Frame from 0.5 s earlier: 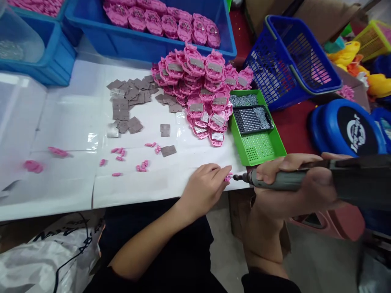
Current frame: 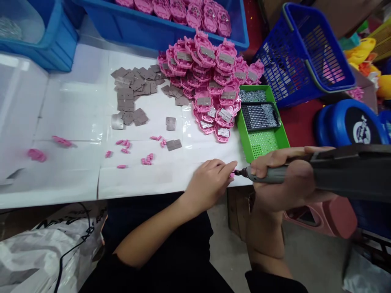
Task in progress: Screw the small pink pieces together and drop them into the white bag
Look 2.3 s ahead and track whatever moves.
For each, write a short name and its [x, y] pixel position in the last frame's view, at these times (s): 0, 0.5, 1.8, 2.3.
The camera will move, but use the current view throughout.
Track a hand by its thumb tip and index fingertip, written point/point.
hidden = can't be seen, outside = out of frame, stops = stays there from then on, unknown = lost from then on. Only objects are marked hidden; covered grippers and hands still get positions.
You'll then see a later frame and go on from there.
gray electric screwdriver: [324, 173] hidden hidden [337, 186]

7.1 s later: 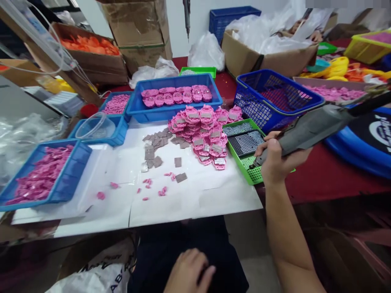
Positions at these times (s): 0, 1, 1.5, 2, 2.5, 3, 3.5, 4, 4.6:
gray electric screwdriver: [309, 131] [300, 132] [310, 131] [303, 130] [323, 154] [259, 176] [247, 182] [280, 159] [315, 135]
pink plastic toy shell: hidden [206, 167] [206, 202] [206, 200] [220, 197] [231, 198] [233, 199] [232, 200] [230, 198]
pink plastic toy shell: hidden hidden [210, 181] [198, 176] [194, 176] stops
right hand: [270, 138]/[290, 136] [269, 138]/[281, 136] [271, 136]/[284, 136] [262, 140]/[268, 136] [298, 149]/[296, 142] [248, 175]/[250, 169] [231, 181]/[236, 179] unknown

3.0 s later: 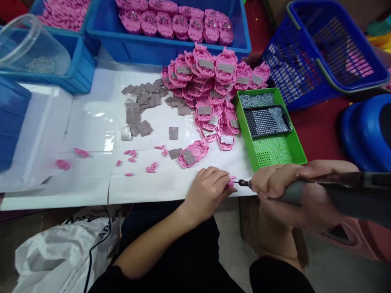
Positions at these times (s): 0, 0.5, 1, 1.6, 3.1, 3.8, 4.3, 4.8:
gray electric screwdriver: [327, 192] [300, 195] [358, 165] outside outside [390, 123] [381, 116] hidden
left hand: [237, 187]/[230, 183] [236, 186]/[229, 184] [236, 187]/[228, 185] [229, 185]/[234, 181] stops
right hand: [301, 184]/[304, 174] [264, 184]/[271, 181] unknown

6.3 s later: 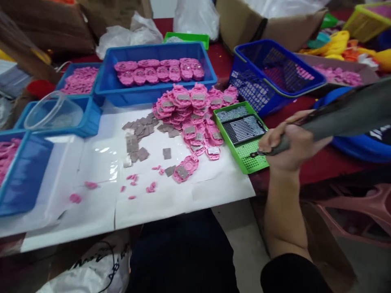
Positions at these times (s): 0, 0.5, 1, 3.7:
gray electric screwdriver: [333, 120] [318, 117] [314, 123] [307, 125]
pink plastic toy shell: [186, 168] [186, 168] [186, 168] [223, 182]
right hand: [286, 124]/[294, 117] [264, 130]/[268, 131] [259, 133]/[266, 135] [273, 128]/[277, 123]

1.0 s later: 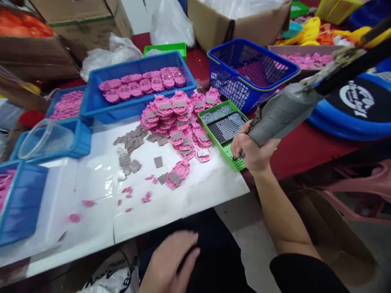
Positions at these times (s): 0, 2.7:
gray electric screwdriver: [280, 116] [272, 119]
pink plastic toy shell: [178, 174] [212, 183]
left hand: [190, 241]/[196, 231] [217, 184]/[217, 176]
right hand: [234, 131]/[242, 132] [244, 125]/[249, 120]

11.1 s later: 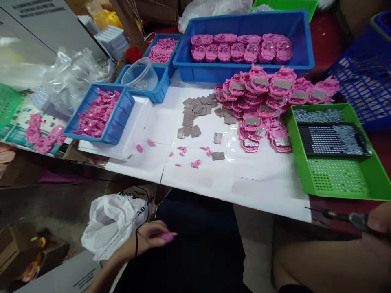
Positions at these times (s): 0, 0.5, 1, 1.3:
pink plastic toy shell: [166, 237] [110, 224] hidden hidden

